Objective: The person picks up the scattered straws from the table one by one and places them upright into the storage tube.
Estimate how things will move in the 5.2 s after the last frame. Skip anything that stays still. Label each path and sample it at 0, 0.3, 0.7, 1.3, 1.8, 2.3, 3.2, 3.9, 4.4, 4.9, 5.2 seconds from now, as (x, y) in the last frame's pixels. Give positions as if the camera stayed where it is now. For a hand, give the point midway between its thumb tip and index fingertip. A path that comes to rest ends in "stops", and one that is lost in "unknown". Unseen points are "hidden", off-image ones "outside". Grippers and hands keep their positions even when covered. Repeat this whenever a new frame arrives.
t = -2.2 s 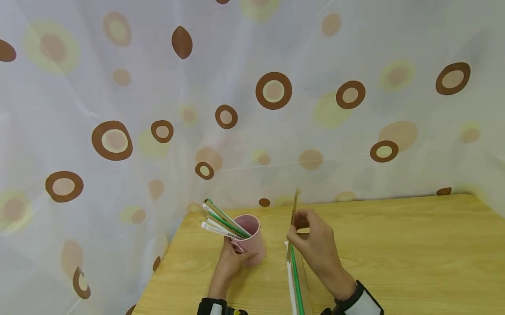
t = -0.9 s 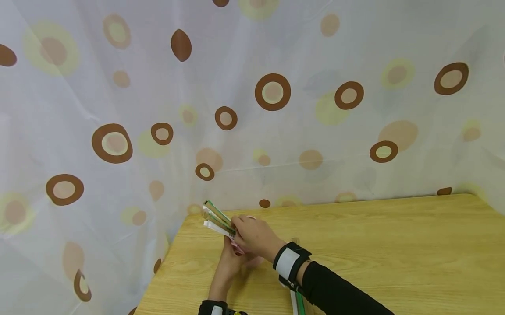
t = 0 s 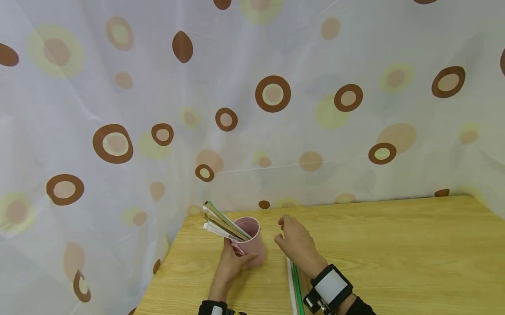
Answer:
brown paper-wrapped straw: (304, 281) (304, 281) (303, 280) (302, 279) (304, 276) (303, 266) (305, 229) (304, 226) (294, 228) (262, 230) (251, 212)
right hand: (284, 229) (303, 249) (309, 265) (307, 269) (310, 268) (305, 254) (306, 222) (306, 221) (296, 227) (265, 230) (256, 212)

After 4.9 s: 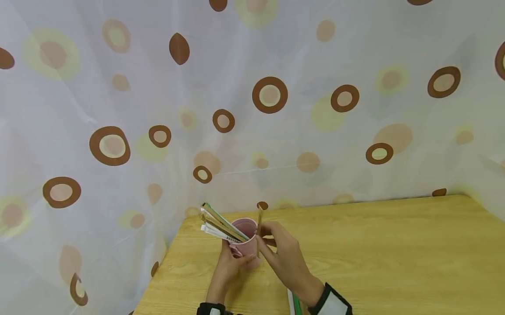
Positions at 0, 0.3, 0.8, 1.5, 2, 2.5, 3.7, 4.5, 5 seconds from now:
brown paper-wrapped straw: (259, 231) (248, 212) (231, 227) (230, 222) (232, 218) stops
brown paper-wrapped straw: (299, 281) (299, 281) (299, 281) (299, 281) (299, 281) hidden (304, 275) (303, 261) (302, 239)
right hand: (262, 230) (253, 213) (238, 227) (240, 231) (287, 245) unknown

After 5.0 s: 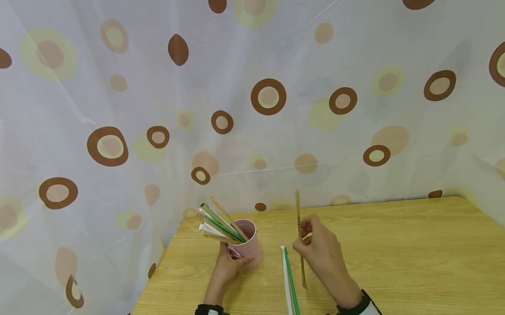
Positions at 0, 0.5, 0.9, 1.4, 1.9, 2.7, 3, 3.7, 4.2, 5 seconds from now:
brown paper-wrapped straw: (301, 240) (298, 235) (296, 235) (275, 224) (247, 209) (223, 232) stops
right hand: (304, 232) (302, 229) (300, 231) (279, 223) (254, 208) (240, 232) (250, 227) (296, 261) (297, 271) (300, 270)

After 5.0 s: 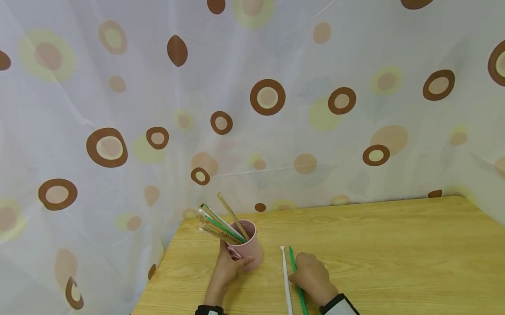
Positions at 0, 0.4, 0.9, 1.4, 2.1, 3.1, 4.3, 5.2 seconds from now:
green wrapped straw: (298, 283) (298, 280) (299, 269) (299, 244) (299, 237) (290, 237) (257, 223) (238, 223)
right hand: (300, 271) (298, 265) (298, 247) (301, 228) (302, 225) (295, 227) (266, 217) (242, 219)

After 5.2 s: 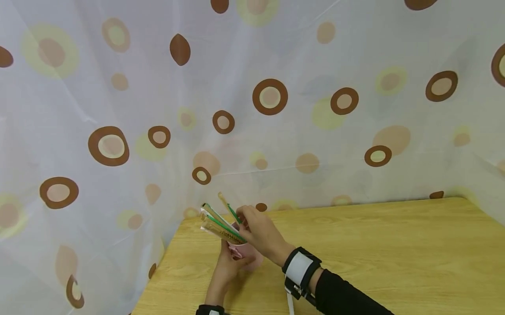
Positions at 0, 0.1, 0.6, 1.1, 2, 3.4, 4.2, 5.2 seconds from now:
green wrapped straw: (240, 222) (239, 221) (227, 225) stops
white paper-wrapped straw: (290, 303) (290, 303) (290, 303) (290, 303) (290, 303) (290, 303) (291, 284) (295, 286)
right hand: (243, 219) (243, 219) (239, 228) (237, 227) (237, 223) (289, 250) (293, 277) (297, 278)

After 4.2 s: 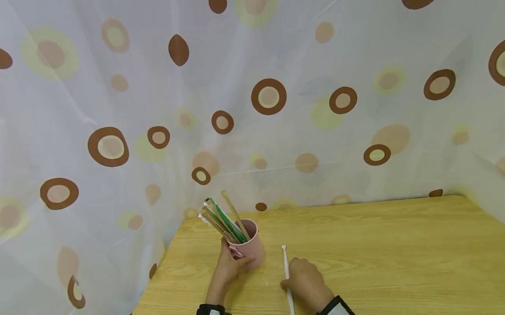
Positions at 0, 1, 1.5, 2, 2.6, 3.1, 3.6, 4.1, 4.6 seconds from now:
white paper-wrapped straw: (288, 283) (292, 283) (291, 281) (290, 278) (293, 257) (293, 230) (292, 229) (291, 228) (281, 215)
right hand: (293, 276) (297, 276) (297, 276) (295, 272) (294, 248) (296, 230) (297, 229) (295, 230) (280, 220)

